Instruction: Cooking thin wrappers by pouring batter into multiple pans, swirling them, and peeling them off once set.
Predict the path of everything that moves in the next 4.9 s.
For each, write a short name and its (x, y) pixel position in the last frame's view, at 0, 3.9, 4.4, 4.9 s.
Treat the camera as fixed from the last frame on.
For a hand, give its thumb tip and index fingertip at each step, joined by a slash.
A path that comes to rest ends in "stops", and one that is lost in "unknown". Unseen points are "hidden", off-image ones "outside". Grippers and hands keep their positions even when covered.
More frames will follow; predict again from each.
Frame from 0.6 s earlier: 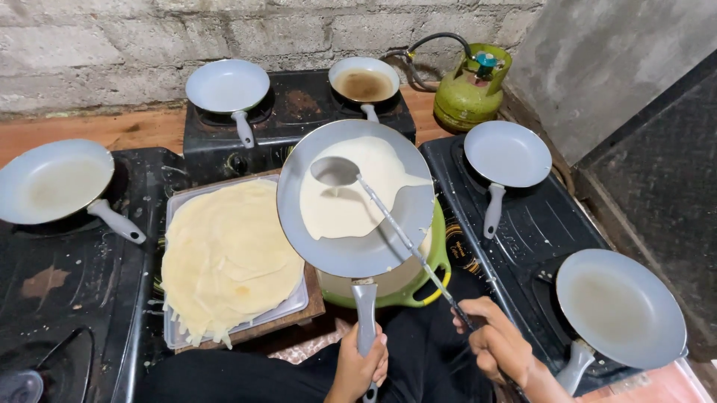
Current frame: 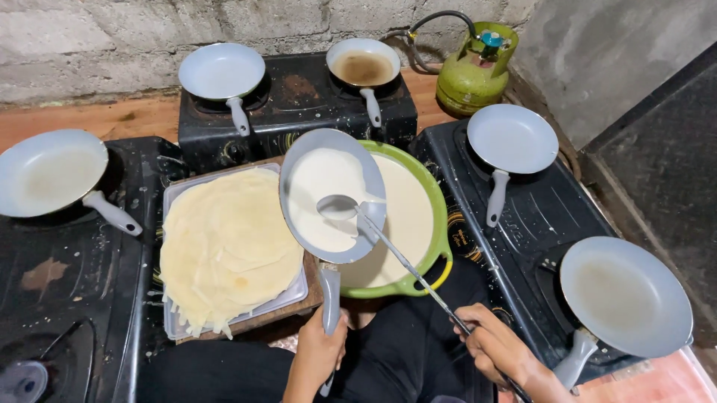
grey frying pan: (334, 198) (25, 358) stops
grey frying pan with faint stain: (48, 174) (42, 143) (279, 143) (367, 202)
long-handled metal ladle: (408, 265) (413, 231) (433, 239) (466, 244)
left hand: (345, 320)/(347, 324) (110, 192)/(112, 194) (285, 266)/(285, 268) (348, 309)/(339, 301)
right hand: (468, 343)/(478, 358) (456, 279)/(447, 287) (458, 265)/(453, 272) (509, 251)/(506, 258)

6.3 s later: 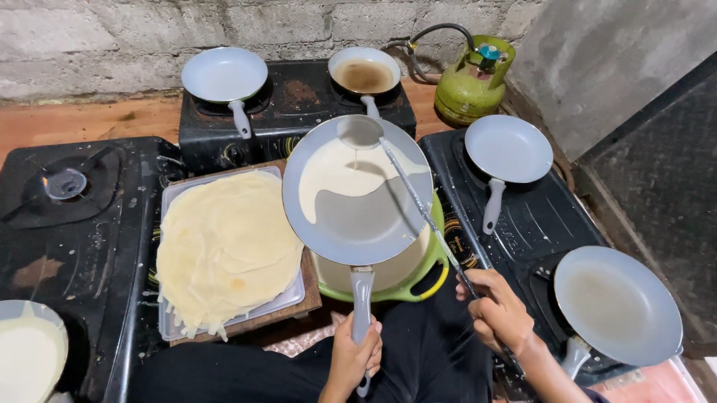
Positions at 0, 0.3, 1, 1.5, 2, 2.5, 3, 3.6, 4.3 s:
grey frying pan with faint stain: (357, 193) (355, 185) (343, 189) (346, 198) (346, 207) (349, 218) (349, 194) (342, 189) (339, 215)
long-handled metal ladle: (426, 215) (401, 238) (400, 273) (404, 283) (407, 283) (438, 268) (460, 249) (441, 269) (430, 270)
left hand: (379, 329)/(375, 328) (376, 326)/(371, 328) (360, 320)/(360, 309) (355, 318)/(357, 318) (353, 317)/(357, 316) (352, 315)/(355, 315) (363, 322)/(359, 324) (358, 323)/(353, 326) (348, 317)/(352, 316)
right hand: (468, 309)/(476, 319) (468, 334)/(450, 311) (463, 374)/(469, 376) (457, 371)/(460, 369) (469, 372)/(461, 369) (479, 359)/(479, 359) (515, 368)/(513, 360) (455, 353)/(459, 355) (491, 354)/(482, 357)

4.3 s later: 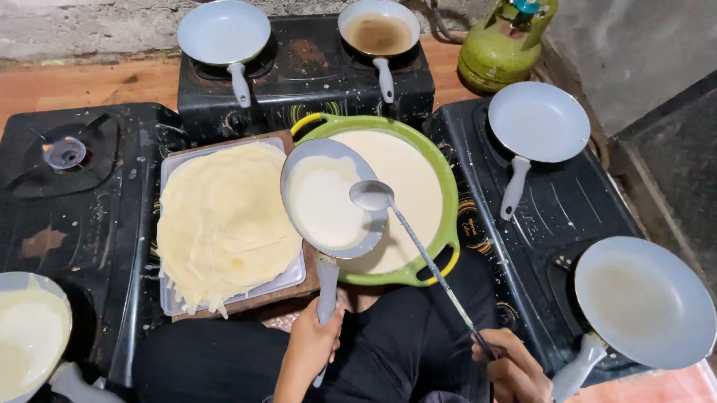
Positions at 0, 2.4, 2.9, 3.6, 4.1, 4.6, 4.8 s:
grey frying pan with faint stain: (333, 200) (40, 146) stops
pale blue frying pan: (224, 34) (224, 34) (224, 34) (266, 57) (349, 162) (383, 213) (388, 214)
long-handled metal ladle: (431, 265) hidden hidden (427, 210) (465, 224) (479, 219) (473, 216)
left hand: (339, 311)/(344, 309) (96, 173)/(93, 181) (192, 84)/(187, 93) (281, 148)/(283, 147) (324, 265)/(316, 257) (375, 313)/(376, 314) (377, 320)/(378, 317)

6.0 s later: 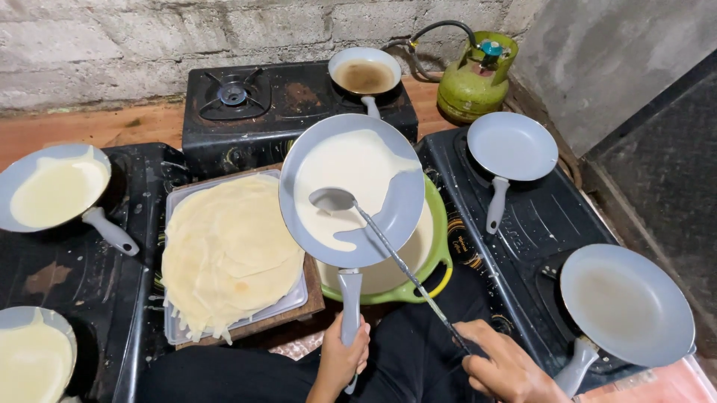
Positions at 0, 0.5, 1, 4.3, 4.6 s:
pale blue frying pan: (352, 193) (343, 200) (342, 215) (222, 78) (222, 78)
brown-stained frying pan: (364, 73) (364, 73) (364, 73) (354, 72) (355, 122)
long-handled metal ladle: (403, 266) (410, 284) (413, 283) hidden (420, 235)
left hand: (367, 332)/(365, 327) (350, 322)/(353, 325) (340, 324)/(344, 326) (371, 108)/(370, 110) (345, 198)/(344, 200)
right hand: (463, 376)/(474, 370) (473, 377)/(457, 362) (483, 357)/(464, 342) unknown

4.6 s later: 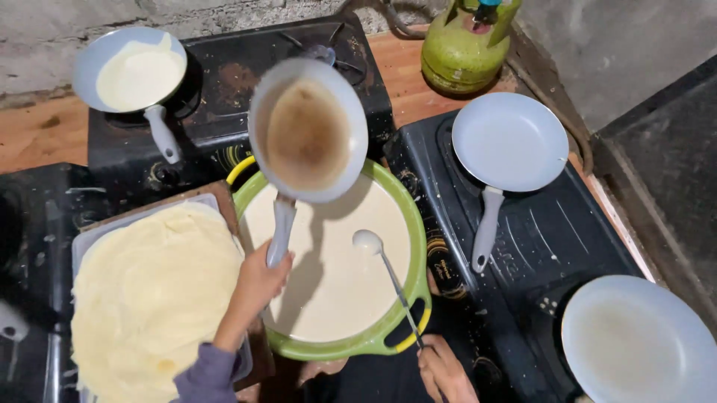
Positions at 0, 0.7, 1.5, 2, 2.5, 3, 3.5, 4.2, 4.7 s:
brown-stained frying pan: (308, 132) (258, 355) outside (285, 388) (283, 364) (249, 363) (219, 364) outside outside
long-handled metal ladle: (397, 288) (444, 333) (425, 389) outside outside outside outside outside outside
left hand: (290, 256)/(290, 256) outside outside outside outside outside outside outside outside
right hand: (423, 360)/(416, 363) (475, 332)/(467, 346) outside outside outside outside outside outside outside

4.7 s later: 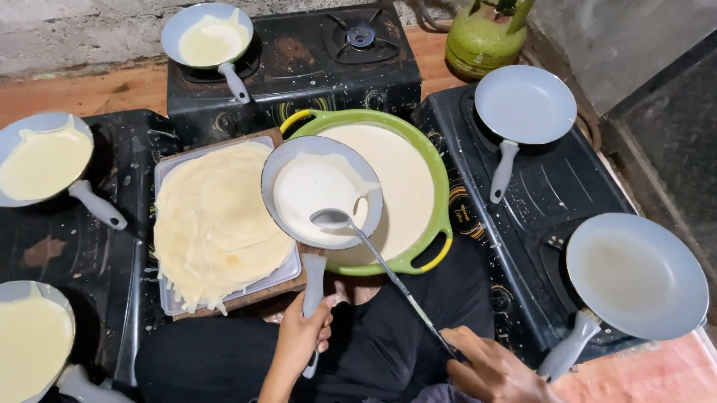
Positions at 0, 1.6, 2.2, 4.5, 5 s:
brown-stained frying pan: (322, 194) (331, 163) (327, 163) (363, 25) (363, 25)
pale blue frying pan: (524, 105) (524, 105) (524, 105) (526, 95) (387, 144)
long-handled metal ladle: (394, 279) (460, 203) (450, 220) (401, 243) (438, 242)
left hand: (329, 303)/(328, 303) (340, 313)/(335, 312) (339, 316)/(334, 316) (518, 161)/(517, 167) (376, 251)/(376, 258)
right hand: (461, 364)/(463, 378) (503, 342)/(501, 339) (490, 356)/(488, 345) (430, 283)/(438, 301) (463, 288)/(458, 294)

